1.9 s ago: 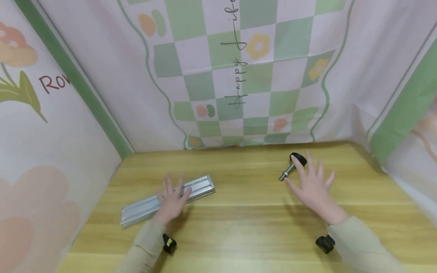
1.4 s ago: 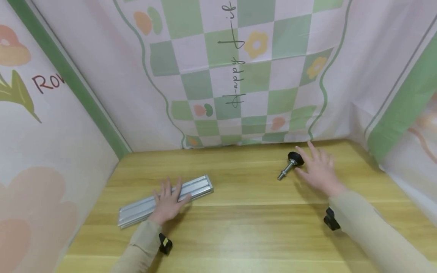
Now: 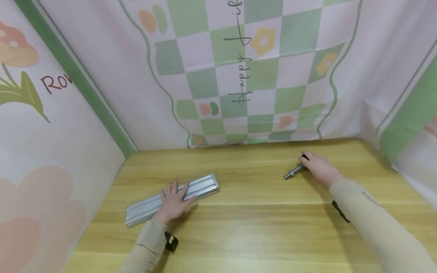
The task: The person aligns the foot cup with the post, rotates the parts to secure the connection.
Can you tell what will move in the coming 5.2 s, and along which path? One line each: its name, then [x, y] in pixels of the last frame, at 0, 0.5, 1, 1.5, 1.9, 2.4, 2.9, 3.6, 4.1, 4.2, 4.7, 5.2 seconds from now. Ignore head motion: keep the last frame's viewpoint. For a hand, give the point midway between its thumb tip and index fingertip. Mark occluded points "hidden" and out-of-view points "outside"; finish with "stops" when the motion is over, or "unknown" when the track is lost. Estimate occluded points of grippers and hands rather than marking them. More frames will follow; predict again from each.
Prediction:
silver aluminum extrusion post: [172, 199] [172, 199] [172, 199] [172, 199] [172, 200] [172, 200] [181, 186] [221, 159] [248, 178] [254, 179] [265, 183] [264, 183]
black foot cup with threaded stem: [300, 165] [301, 168] [297, 175] [298, 183] [294, 194] [290, 202] [297, 203] [297, 202] [308, 200] [312, 199] [321, 193] [323, 175]
left hand: [202, 188] [201, 188] [201, 189] [202, 193] [203, 194] [203, 197] [204, 184] [228, 162] [256, 161] [260, 163] [274, 176] [272, 180]
right hand: [312, 163] [313, 167] [306, 175] [304, 174] [304, 181] [300, 188] [306, 189] [309, 186] [319, 183] [323, 182] [335, 177] [337, 157]

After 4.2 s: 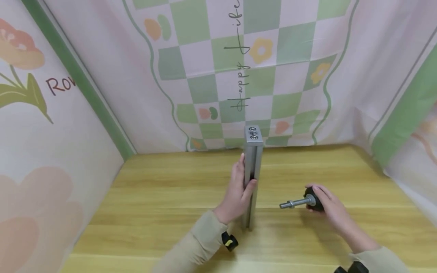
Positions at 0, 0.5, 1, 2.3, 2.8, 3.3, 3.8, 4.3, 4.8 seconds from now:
silver aluminum extrusion post: [252, 180] [262, 184] stops
black foot cup with threaded stem: [307, 200] [315, 194] [317, 176] [306, 111] [294, 107] [276, 112] [272, 115] stops
left hand: [258, 165] [271, 177] [269, 182] stops
right hand: [318, 185] [329, 179] [330, 160] [316, 88] [296, 88] [272, 100] [264, 104] stops

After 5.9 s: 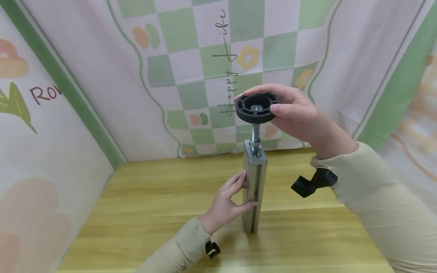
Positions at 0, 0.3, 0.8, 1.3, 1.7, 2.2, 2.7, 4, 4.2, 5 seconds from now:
black foot cup with threaded stem: [257, 118] [256, 117] [255, 113] [261, 115] [261, 115] [261, 115] [258, 114] [263, 111] [263, 111] [261, 116]
right hand: [265, 101] [263, 101] [256, 111] [269, 107] [271, 95] [266, 97] [262, 95] [262, 99] [261, 100] [274, 85]

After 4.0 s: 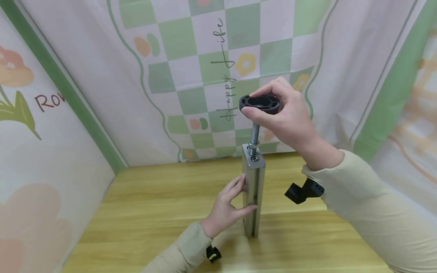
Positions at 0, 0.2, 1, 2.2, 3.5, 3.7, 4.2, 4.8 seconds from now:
right hand: [258, 104] [256, 105] [268, 91] [271, 105] [270, 111] [265, 113] [263, 114] [272, 101]

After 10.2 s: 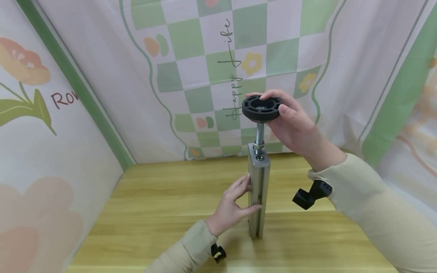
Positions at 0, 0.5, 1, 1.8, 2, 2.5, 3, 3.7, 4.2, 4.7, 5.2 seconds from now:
right hand: [278, 104] [271, 108] [267, 110] [265, 114] [269, 105] [275, 95] [275, 101] [277, 104] [276, 105] [275, 107] [270, 106]

